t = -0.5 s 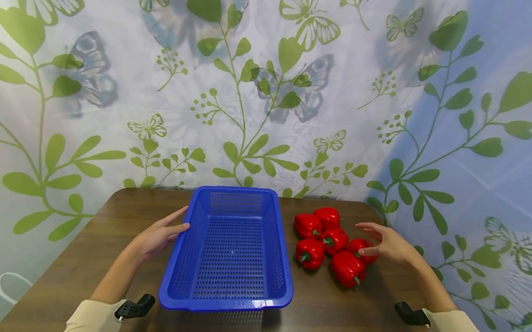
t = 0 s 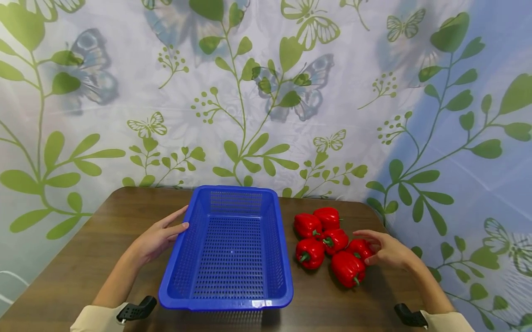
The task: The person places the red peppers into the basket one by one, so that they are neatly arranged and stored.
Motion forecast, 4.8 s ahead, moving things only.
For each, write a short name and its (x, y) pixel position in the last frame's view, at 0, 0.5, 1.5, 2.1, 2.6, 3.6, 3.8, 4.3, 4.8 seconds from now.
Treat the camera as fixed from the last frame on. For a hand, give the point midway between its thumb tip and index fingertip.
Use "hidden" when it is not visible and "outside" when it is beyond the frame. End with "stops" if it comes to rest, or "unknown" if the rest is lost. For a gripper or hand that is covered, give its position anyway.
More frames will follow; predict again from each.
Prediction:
red bell pepper: (360, 251) (359, 250) (364, 246) (352, 224) (313, 201) (249, 185) (237, 186) (220, 190) (218, 198)
right hand: (363, 250) (365, 253) (369, 248) (359, 222) (320, 198) (255, 182) (242, 183) (227, 187) (224, 195)

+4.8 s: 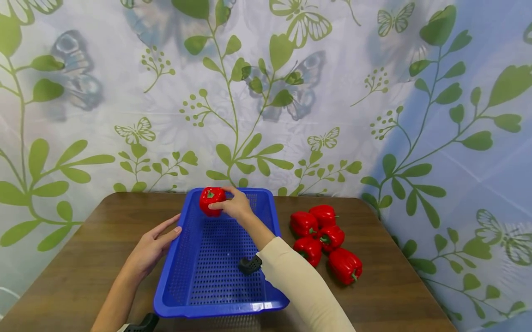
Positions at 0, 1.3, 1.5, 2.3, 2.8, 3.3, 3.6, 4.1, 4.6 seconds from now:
red bell pepper: (212, 201) (212, 211) (213, 212) (215, 213) stops
right hand: (219, 198) (219, 207) (219, 209) (219, 208) (223, 202) (228, 189) (244, 185) (269, 191) (293, 203)

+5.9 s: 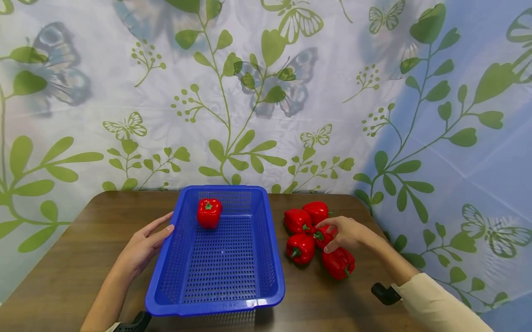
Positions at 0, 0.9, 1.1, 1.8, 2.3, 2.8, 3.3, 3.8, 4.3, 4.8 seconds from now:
red bell pepper: (338, 263) (339, 262) (339, 264) (339, 268) (338, 267) (342, 271) (340, 266) (341, 267) (340, 258) (331, 238)
right hand: (325, 241) (339, 262) (341, 263) (345, 262) (340, 263) (342, 266) (341, 267) (343, 267) (342, 259) (334, 241)

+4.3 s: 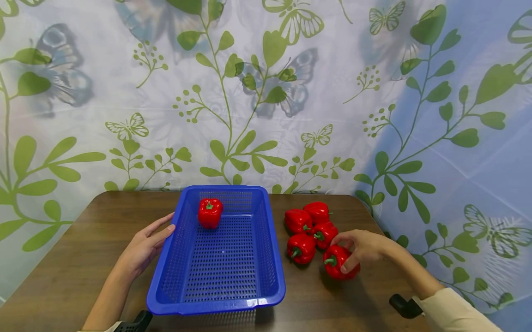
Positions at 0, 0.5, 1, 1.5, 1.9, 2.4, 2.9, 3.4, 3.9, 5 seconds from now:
red bell pepper: (341, 263) (333, 244) (320, 224) (296, 209) (278, 201) (261, 193) (246, 191) (238, 197) (234, 202) (235, 211)
right hand: (343, 260) (335, 243) (321, 219) (299, 206) (282, 197) (265, 188) (250, 185) (243, 191) (237, 197) (238, 208)

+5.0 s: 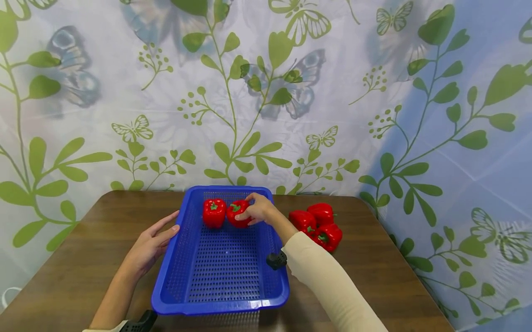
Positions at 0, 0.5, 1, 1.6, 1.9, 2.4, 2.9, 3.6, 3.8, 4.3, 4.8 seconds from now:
right hand: (243, 211) (244, 210) (236, 207) (233, 211) (235, 209) (235, 207) (239, 210) (245, 213) (245, 212) (251, 201) (264, 197)

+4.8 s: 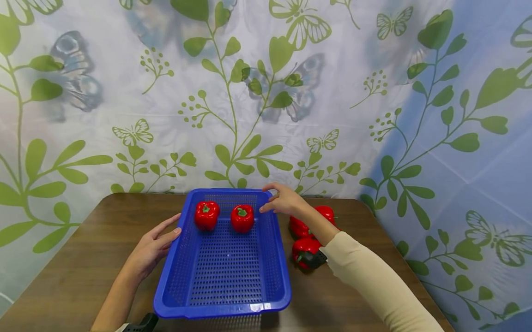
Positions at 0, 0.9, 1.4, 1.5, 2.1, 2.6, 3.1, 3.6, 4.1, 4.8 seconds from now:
right hand: (265, 201) (302, 208) (322, 213) (325, 215) (331, 228) (330, 232) (329, 233) (330, 238) (330, 242) (330, 243)

